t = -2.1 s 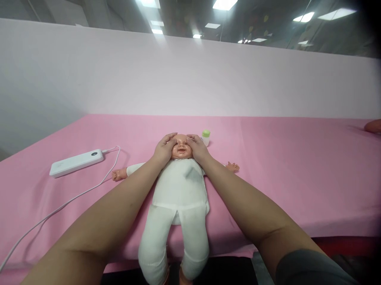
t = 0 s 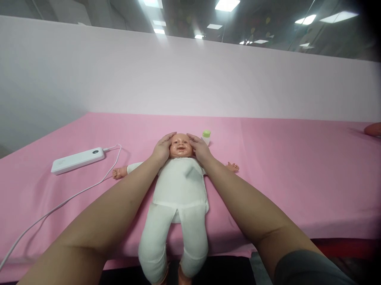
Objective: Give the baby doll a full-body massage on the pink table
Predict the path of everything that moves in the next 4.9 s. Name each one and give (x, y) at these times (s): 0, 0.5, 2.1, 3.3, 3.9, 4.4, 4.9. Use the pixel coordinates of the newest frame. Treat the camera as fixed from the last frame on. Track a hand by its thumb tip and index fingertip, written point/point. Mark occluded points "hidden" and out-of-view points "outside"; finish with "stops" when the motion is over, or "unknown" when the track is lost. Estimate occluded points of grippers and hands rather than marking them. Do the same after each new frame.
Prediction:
baby doll in white outfit: (180, 187) (180, 187) (179, 183) (179, 180) stops
left hand: (174, 140)/(176, 134) (179, 141)/(176, 134) (179, 145)/(169, 134) (181, 144)/(175, 139) (176, 142)/(169, 136) (178, 143)/(171, 136) (180, 144)/(171, 135)

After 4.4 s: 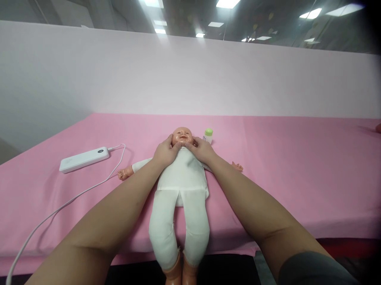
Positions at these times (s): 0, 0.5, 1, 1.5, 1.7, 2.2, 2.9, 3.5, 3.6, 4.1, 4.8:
baby doll in white outfit: (182, 177) (182, 178) (182, 177) (182, 177) (182, 177) (182, 177) (181, 177) (182, 176) (181, 175) (181, 170) (183, 170)
left hand: (180, 141)/(173, 134) (183, 142)/(173, 134) (176, 139)/(171, 134) (183, 144)/(174, 135) (178, 141)/(172, 135) (182, 143)/(175, 137) (177, 141)/(175, 141) (178, 148)/(169, 155) (177, 147)/(169, 155) (176, 146)/(173, 151) (182, 130)/(182, 133)
right hand: (184, 143)/(188, 141) (184, 144)/(189, 141) (189, 140)/(186, 140) (184, 146)/(191, 143) (187, 143)/(189, 143) (183, 145)/(191, 149) (191, 139)/(191, 146) (181, 152)/(193, 142) (182, 152)/(194, 146) (186, 146)/(193, 146) (206, 141)/(210, 127)

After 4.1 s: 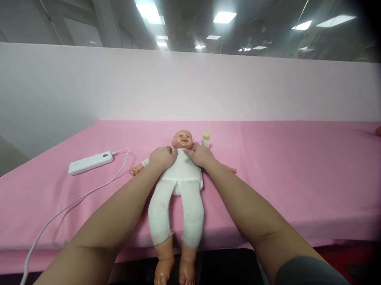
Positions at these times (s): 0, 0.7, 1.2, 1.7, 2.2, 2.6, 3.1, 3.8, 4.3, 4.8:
left hand: (175, 149)/(173, 155) (181, 135)/(180, 137) unknown
right hand: (184, 149)/(192, 149) (204, 145)/(208, 132) (200, 145)/(206, 131) (201, 145)/(206, 132) (192, 141)/(191, 134) (157, 180)/(156, 157) (159, 175)/(161, 152) (161, 179)/(161, 154) (156, 185)/(156, 154) (153, 188)/(152, 155)

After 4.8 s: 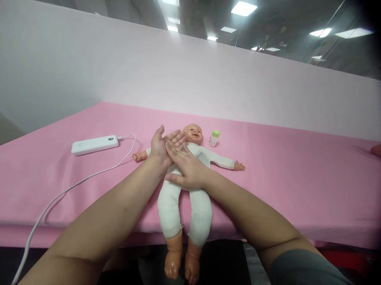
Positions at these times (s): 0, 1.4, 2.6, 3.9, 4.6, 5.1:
left hand: (163, 125)/(179, 129) (165, 127)/(179, 132) (177, 147)/(175, 150) (179, 150)/(179, 144) (178, 150)/(179, 144) (195, 181)/(205, 173)
right hand: (164, 178)/(164, 144) (163, 174)/(166, 145) (191, 184)/(180, 173) (200, 154)/(196, 147) (191, 160)/(188, 148) (198, 152)/(192, 146)

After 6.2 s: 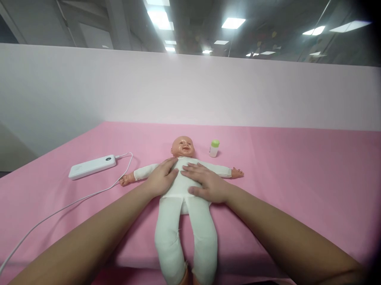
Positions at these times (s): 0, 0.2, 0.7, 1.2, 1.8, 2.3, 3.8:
left hand: (178, 168)/(178, 158) (179, 168)/(178, 158) (196, 207)/(207, 190) (184, 171)/(181, 158) (179, 165)/(180, 159) (164, 170)/(172, 164) (145, 154)/(142, 150)
right hand: (188, 192)/(180, 173) (192, 175)/(189, 162) (196, 172)/(192, 161) (196, 174)/(192, 162) (187, 185)/(183, 169) (207, 170)/(206, 169) (229, 158)/(228, 157)

